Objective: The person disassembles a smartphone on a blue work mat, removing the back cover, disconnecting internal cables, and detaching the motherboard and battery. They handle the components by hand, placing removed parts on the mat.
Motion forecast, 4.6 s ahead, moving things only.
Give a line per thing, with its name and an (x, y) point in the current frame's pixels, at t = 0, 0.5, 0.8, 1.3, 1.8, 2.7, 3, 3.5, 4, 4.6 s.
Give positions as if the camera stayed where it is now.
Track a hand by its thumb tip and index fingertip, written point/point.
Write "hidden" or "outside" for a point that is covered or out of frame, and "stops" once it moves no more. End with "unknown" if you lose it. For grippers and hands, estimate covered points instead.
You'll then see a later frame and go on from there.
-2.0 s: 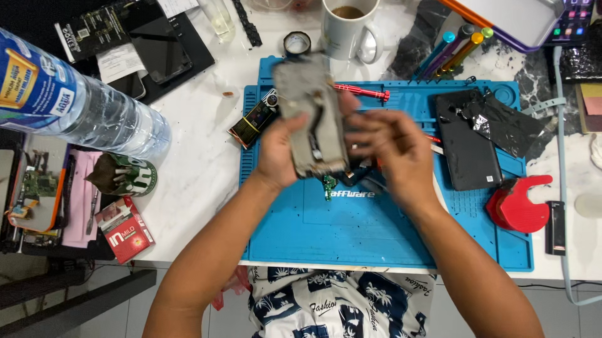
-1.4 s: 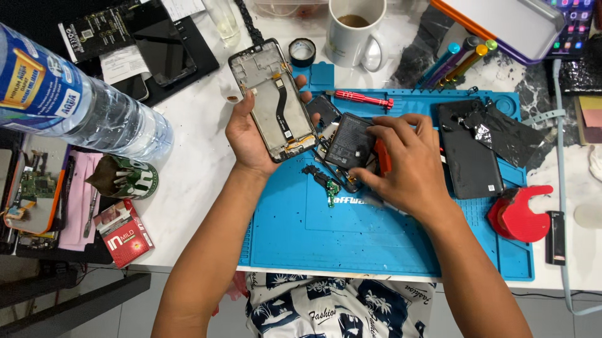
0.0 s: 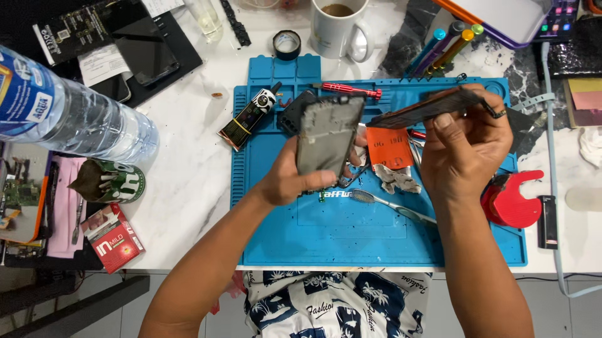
phone chassis with display: (329, 139) (329, 146) (324, 138) (320, 137) (325, 136) (284, 105) (291, 108) (305, 119) (312, 135) (333, 158)
black phone battery: (423, 109) (344, 148) (335, 149) (322, 154) (326, 154) (287, 120) (294, 124) (305, 135) (307, 150) (325, 173)
tiny black component with flex connector: hidden hidden hidden hidden hidden hidden hidden (352, 158) (352, 157) (368, 146)
left hand: (336, 178)/(353, 126) (291, 157)/(334, 126) (286, 143)/(327, 124) (325, 145)/(328, 126) (331, 139)/(336, 132) (284, 101)/(288, 90) (292, 106)/(293, 94) (307, 119)/(308, 103) (311, 133)/(317, 118) (336, 161)/(345, 149)
right hand: (439, 114)/(466, 95) (364, 148)/(375, 134) (349, 150)/(358, 134) (336, 155)/(347, 131) (340, 151)/(345, 137) (346, 160)/(343, 162) (336, 168)/(329, 161) (350, 158)/(349, 159) (360, 158)/(358, 157) (365, 147)/(369, 146)

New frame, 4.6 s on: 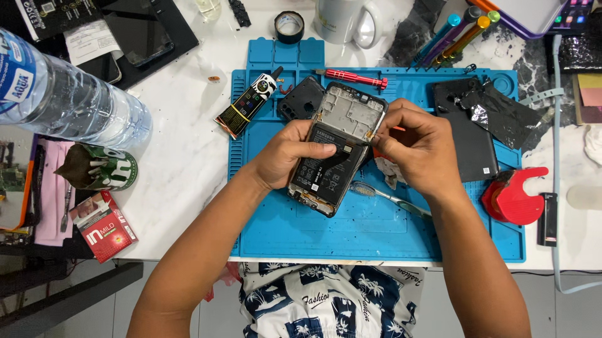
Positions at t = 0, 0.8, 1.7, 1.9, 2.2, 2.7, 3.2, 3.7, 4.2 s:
phone chassis with display: (338, 148) (342, 157) (339, 157) (339, 157) (340, 161) (339, 166) (332, 84) (324, 103) (339, 131)
black phone battery: (328, 164) (332, 173) (331, 172) (331, 172) (332, 176) (324, 178) (317, 74) (319, 89) (339, 118)
tiny black component with flex connector: (373, 137) (390, 121) (378, 118) (379, 118) (376, 121) (375, 126) hidden hidden hidden
left hand: (341, 152)/(350, 139) (350, 162)/(360, 149) (352, 161)/(362, 139) (351, 161)/(361, 139) (351, 166)/(363, 151) (343, 167)/(354, 162) (308, 120)/(320, 91) (317, 111)/(322, 98) (334, 141)/(345, 124)
right hand: (370, 138)/(375, 137) (400, 123)/(400, 120) (384, 117)/(383, 116) (386, 116)/(386, 113) (378, 120)/(384, 114) (374, 132)/(376, 128) (383, 121)/(380, 116) (337, 168)/(330, 146) (351, 137)/(358, 119)

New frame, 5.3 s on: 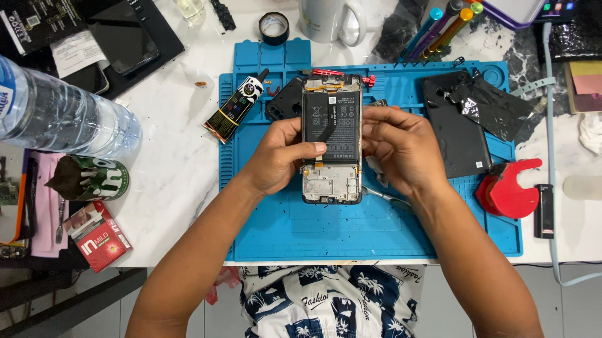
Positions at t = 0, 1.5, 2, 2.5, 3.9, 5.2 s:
phone chassis with display: (332, 139) (341, 156) (338, 156) (341, 154) (347, 154) (343, 167)
black phone battery: (332, 127) (345, 148) (343, 147) (345, 146) (350, 149) (346, 158)
tiny black component with flex connector: hidden hidden (375, 111) (386, 106) (381, 105) (377, 114)
left hand: (329, 147)/(338, 131) (335, 164)/(345, 154) (334, 162)/(345, 152) (336, 162)/(345, 151) (349, 167)/(350, 161) (349, 161)/(357, 160)
right hand: (359, 128)/(358, 113) (397, 109)/(398, 80) (381, 121)/(376, 111) (391, 114)/(393, 108) (378, 112)/(389, 115) (375, 122)/(380, 118)

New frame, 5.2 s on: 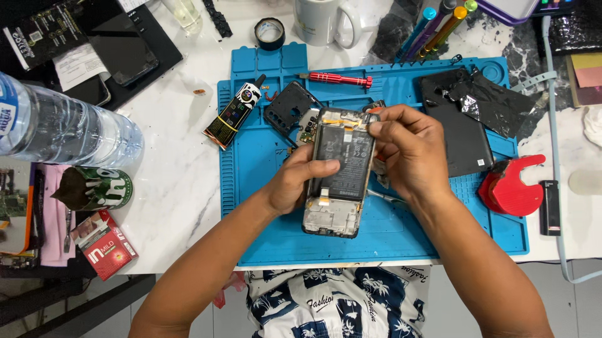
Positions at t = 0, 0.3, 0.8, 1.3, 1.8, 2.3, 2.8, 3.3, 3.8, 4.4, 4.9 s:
phone chassis with display: (340, 172) (333, 176) (280, 133) (237, 113) (236, 111) (241, 115) (233, 114) (236, 114) (242, 115) (257, 124) (318, 171)
black phone battery: (342, 162) (335, 168) (277, 121) (233, 103) (232, 101) (237, 105) (228, 103) (232, 104) (238, 104) (254, 115) (321, 161)
black plastic speaker module: hidden hidden hidden (301, 171) (301, 171) (301, 172) (297, 172) (322, 159) (332, 148) (337, 135) (347, 116)
left hand: (344, 166)/(352, 164) (348, 173)/(360, 157) (278, 115)/(309, 100) (198, 89)/(248, 61) (198, 90)/(245, 58) (208, 93)/(258, 67) (198, 92)/(249, 65) (198, 94)/(253, 63) (205, 95)/(260, 66) (231, 105)/(278, 77) (295, 127)/(349, 134)
right hand: (370, 125)/(375, 121) (360, 130)/(364, 124) (402, 98)/(391, 95) (326, 163)/(335, 151) (339, 148)/(350, 136) (297, 183)/(313, 167) (310, 176)/(307, 174) (323, 152)/(329, 141) (336, 142)/(333, 128) (339, 141)/(336, 120) (351, 116)/(353, 112)

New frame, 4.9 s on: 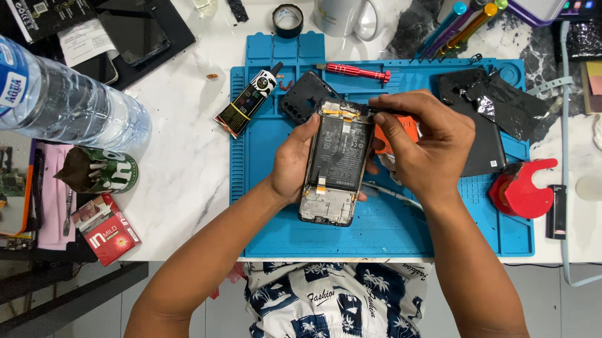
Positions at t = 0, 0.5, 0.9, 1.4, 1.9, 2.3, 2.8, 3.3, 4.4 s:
phone chassis with display: (336, 162) (320, 144) (262, 100) (264, 103) (290, 119) (335, 162) stops
black phone battery: (340, 153) (320, 134) (259, 90) (260, 92) (290, 110) (339, 157) stops
small green circuit board: (325, 172) (325, 172) (325, 172) (326, 173) (384, 118) (372, 104) (362, 118) stops
black plastic speaker module: (373, 107) (386, 93) (356, 131) hidden hidden hidden hidden hidden hidden
left hand: (316, 116)/(369, 127) (285, 95)/(352, 94) (197, 67)/(279, 47) (208, 68)/(284, 52) (262, 87)/(318, 72) (335, 160)/(368, 134) stops
right hand: (376, 108)/(380, 103) (388, 104)/(400, 89) (363, 138)/(360, 132) (326, 183)/(317, 152) (372, 126)/(385, 120) (380, 110)/(389, 104) (377, 113)/(379, 115) (380, 114)/(383, 120) (380, 114)/(383, 121)

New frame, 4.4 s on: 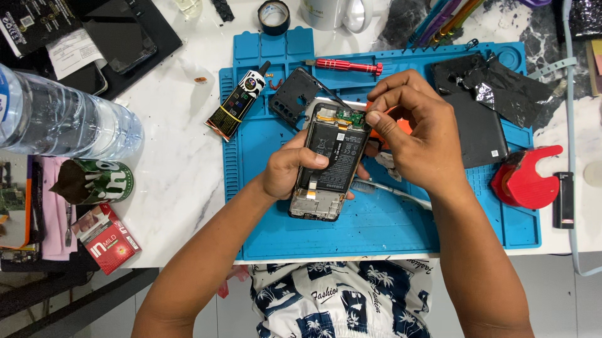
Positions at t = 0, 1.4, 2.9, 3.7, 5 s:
phone chassis with display: (328, 161) (326, 171) (315, 166) (291, 143) (321, 178)
black phone battery: (332, 157) (327, 168) (316, 160) (291, 136) (322, 168)
small green circuit board: (350, 116) (336, 126) (326, 118) (293, 92) (334, 127)
black plastic speaker module: hidden hidden hidden (361, 143) (339, 110)
left hand: (324, 162)/(362, 131) (321, 121)/(357, 143) (323, 121)/(329, 125) (286, 91)/(297, 99) (323, 126)/(331, 117)
right hand: (370, 110)/(373, 117) (355, 125)/(365, 130) (356, 113)/(359, 106) (364, 154)/(361, 135) (353, 124)/(352, 106)

